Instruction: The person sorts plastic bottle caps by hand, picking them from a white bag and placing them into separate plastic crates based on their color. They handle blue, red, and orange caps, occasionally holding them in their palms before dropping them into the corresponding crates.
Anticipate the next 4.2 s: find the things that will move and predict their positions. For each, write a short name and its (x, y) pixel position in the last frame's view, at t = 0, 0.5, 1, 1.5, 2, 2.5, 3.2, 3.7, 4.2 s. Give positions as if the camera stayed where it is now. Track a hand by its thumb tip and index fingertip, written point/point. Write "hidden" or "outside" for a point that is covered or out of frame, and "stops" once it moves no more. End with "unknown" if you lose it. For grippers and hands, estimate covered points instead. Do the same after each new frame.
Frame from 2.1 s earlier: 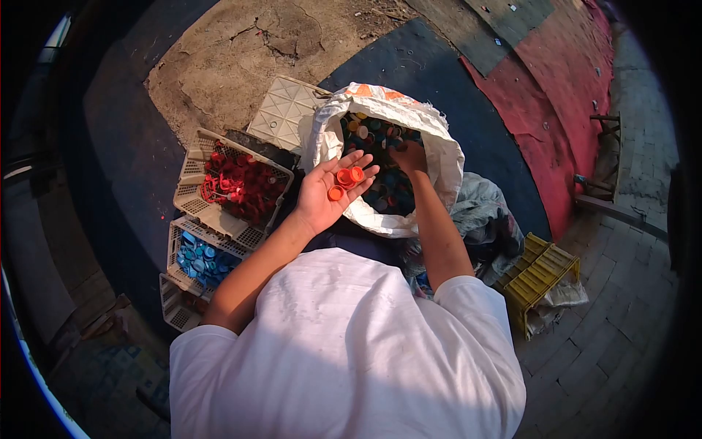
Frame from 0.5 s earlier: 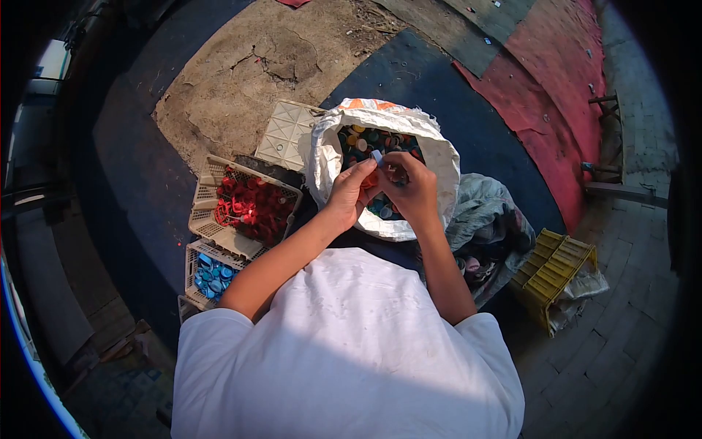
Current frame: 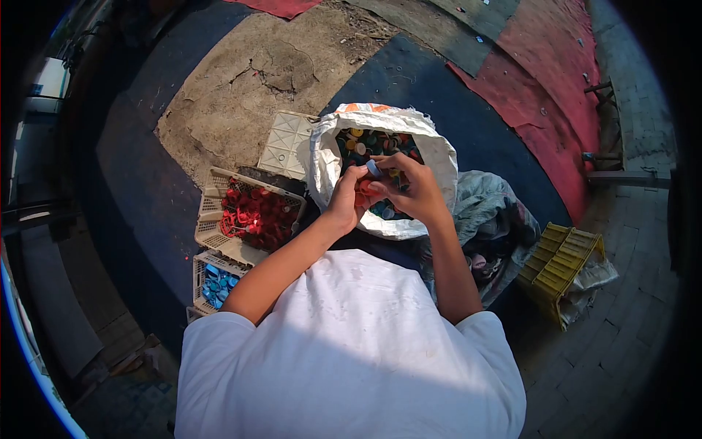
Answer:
handful of orange bottle caps: (365, 191) (367, 196) (368, 196) (369, 190) (371, 191) (374, 197) (380, 205) (379, 202) hidden
pale blue bottle cap: (373, 167) (378, 172) (378, 170) (376, 170) (384, 163) (394, 166) (401, 175) (397, 176) (388, 181)
left hand: (360, 166)/(379, 168) (363, 171)/(380, 176) (370, 170)/(379, 175) (370, 170)/(378, 180) (374, 161)/(383, 175) (380, 167)/(387, 175) (393, 172)/(398, 186) (389, 177)/(396, 186) (386, 179)/(392, 192)
right hand: (377, 187)/(383, 166) (375, 184)/(374, 160) (377, 182)/(376, 161) (385, 182)/(376, 160) (386, 172)/(383, 155) (390, 173)/(390, 157) (396, 187)/(398, 165) (393, 187)/(395, 164) (393, 191)/(387, 171)

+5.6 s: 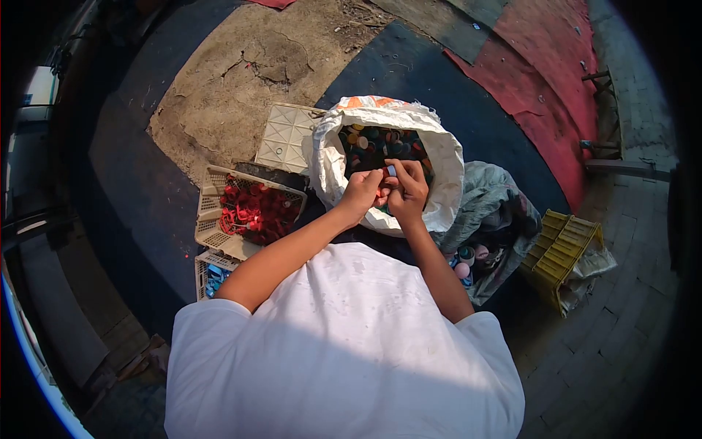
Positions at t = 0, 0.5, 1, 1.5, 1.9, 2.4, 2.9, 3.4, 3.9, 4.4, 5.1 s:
handful of orange bottle caps: (380, 194) (374, 191) hidden hidden hidden (376, 201) (372, 203) (366, 190) (363, 192) (365, 201) (362, 196)
pale blue bottle cap: (392, 170) (387, 168) (383, 176) (388, 191) (392, 204) (411, 179) hidden hidden hidden hidden hidden
left hand: (380, 168)/(394, 182) (376, 161)/(389, 182) (376, 172)/(384, 188) (383, 183)/(387, 196) (385, 190)/(390, 206) (382, 182)/(387, 198) (377, 178)/(384, 193) (359, 167)/(379, 169) (356, 171)/(379, 165) (357, 180)/(382, 174) (352, 176)/(373, 169)
right hand: (396, 184)/(390, 161) (393, 178)/(386, 158) (387, 186)/(382, 168) (393, 200)/(386, 184) (401, 209)/(391, 197) (410, 187)/(415, 173) (390, 188)/(387, 178) (363, 213)/(364, 202) (416, 167)/(419, 157) (413, 164)/(419, 153) (391, 190)/(400, 173)

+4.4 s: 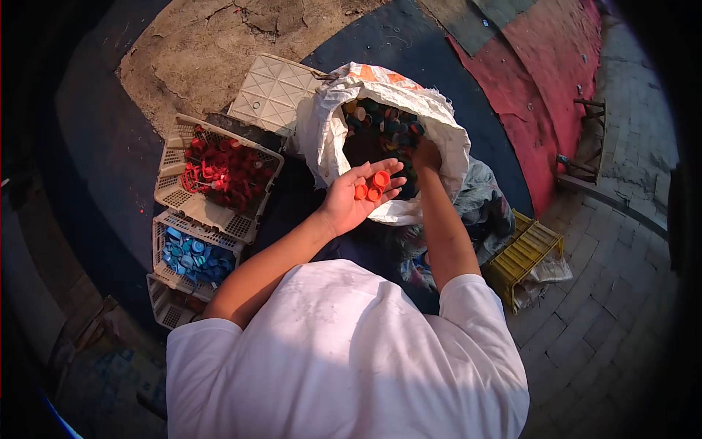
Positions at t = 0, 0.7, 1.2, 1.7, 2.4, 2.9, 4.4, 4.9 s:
handful of orange bottle caps: (372, 187) (368, 180) (373, 187) (365, 184) (365, 180) (364, 171) (368, 173) (321, 227)
yellow-orange bottle caps: hidden (411, 170) (389, 189) (379, 197) (373, 193) (372, 183) (382, 177) (335, 225)
left hand: (367, 163)/(395, 160) (362, 156)/(385, 152) (376, 164)/(389, 161) (366, 160)/(383, 158) (367, 158)/(385, 156) (368, 147)/(387, 148) (350, 155)/(382, 133) (292, 235)/(312, 197)
right hand: (408, 147)/(416, 137) (406, 183)/(422, 168) (385, 203)/(402, 187) (383, 198)/(393, 189) (381, 191)/(382, 182) (383, 178)/(381, 170) (425, 156)/(404, 124) (352, 195)/(329, 168)

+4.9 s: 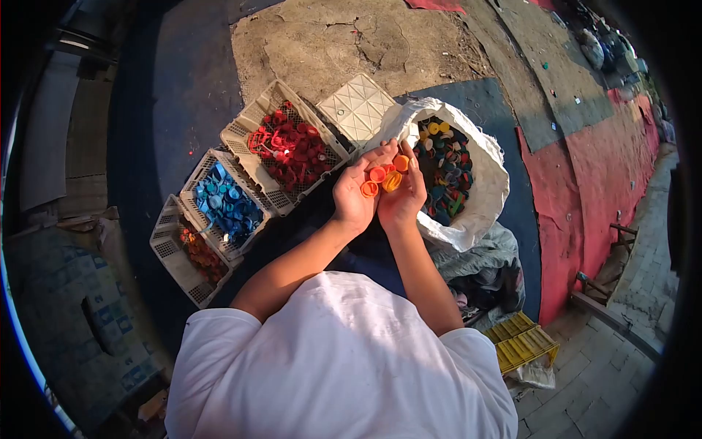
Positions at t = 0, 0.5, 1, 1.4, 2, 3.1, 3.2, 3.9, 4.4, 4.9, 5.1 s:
handful of orange bottle caps: (381, 177) (288, 232) (208, 305) (189, 302) (172, 279) hidden hidden hidden hidden hidden hidden
yellow-orange bottle caps: (393, 180) (303, 231) (212, 301) (190, 297) (172, 274) hidden hidden hidden hidden hidden hidden
left hand: (361, 162)/(387, 147) (258, 223)/(275, 205) (190, 308)/(189, 299) (175, 310)/(174, 297) (160, 289)/(163, 275) (170, 281)/(174, 278) (173, 278)/(176, 275) (247, 248)/(249, 226) (330, 214)/(335, 205) (359, 172)/(368, 157) (362, 142)/(369, 136)
right hand: (415, 163)/(403, 142) (317, 213)/(309, 187) (208, 286)/(203, 272) (184, 284)/(182, 277) (169, 264)/(171, 265) (184, 275)/(186, 273) (187, 274)/(189, 272) (292, 268)/(296, 254) (370, 273)/(372, 263) (428, 235)/(431, 228) (452, 210)/(455, 203)

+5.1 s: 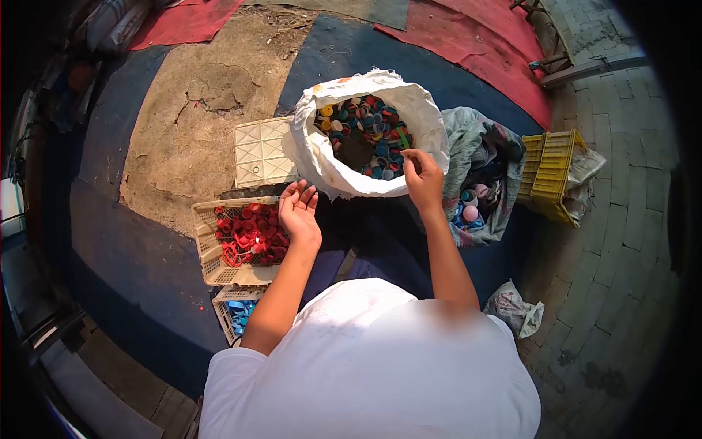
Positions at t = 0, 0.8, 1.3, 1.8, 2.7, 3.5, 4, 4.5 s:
green cap with loop handle: (403, 138) (404, 137) (370, 142) (371, 130) stops
pair of red-orange bottle caps: hidden hidden hidden hidden (381, 141) (374, 141) (375, 146) (368, 150)
left hand: (296, 194)/(294, 184) (348, 176)/(355, 171) (350, 173)/(357, 170) (350, 174)/(357, 170) (381, 136)/(378, 134) (376, 146)/(369, 133) (379, 144)/(369, 138) (347, 136)/(359, 138)
right hand: (407, 161)/(403, 154) (389, 156)/(389, 147) (377, 146)/(375, 143) (392, 147)/(389, 128) (383, 147)/(383, 135) (377, 148)/(384, 143) (379, 148)/(382, 142) (381, 151)/(383, 136)

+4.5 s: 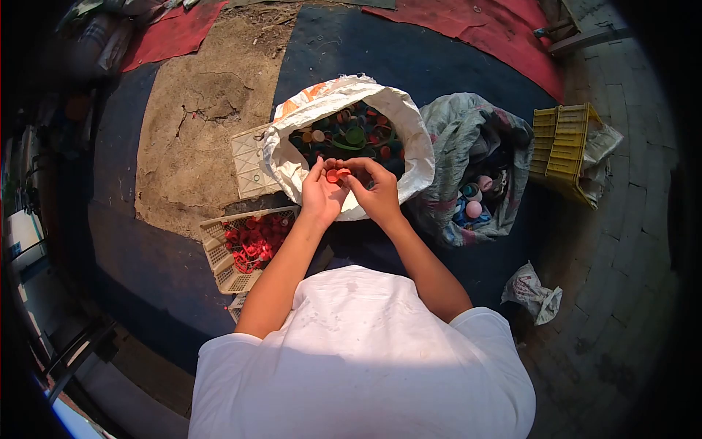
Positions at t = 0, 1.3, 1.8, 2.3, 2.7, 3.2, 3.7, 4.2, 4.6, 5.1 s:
pair of red-orange bottle caps: (337, 175) (316, 197) (317, 198) (328, 189) (337, 191) (325, 192) (325, 191) hidden hidden hidden
teal bottle cap: hidden hidden (370, 153) (352, 164) (349, 199) hidden hidden hidden hidden hidden
orange bottle cap: hidden hidden (364, 152) (344, 166) (336, 183) (328, 184) (328, 198) (328, 187) (328, 180) (330, 180)
left hand: (316, 158)/(330, 158) (292, 184)/(311, 171) (294, 185)/(315, 173) (314, 171)/(328, 162) (322, 170)/(333, 164) (319, 172)/(324, 165) (322, 189)/(323, 169) (324, 175)/(327, 159) (324, 169)/(323, 152) (326, 167)/(326, 152)
right hand: (347, 177)/(347, 161) (391, 153)/(384, 145) (369, 150)/(369, 148) (350, 161)/(347, 160) (356, 160)/(350, 164) (380, 146)/(377, 132) (386, 171)/(387, 167) (385, 176)/(385, 173) (378, 174)/(382, 171) (390, 160)/(392, 160)

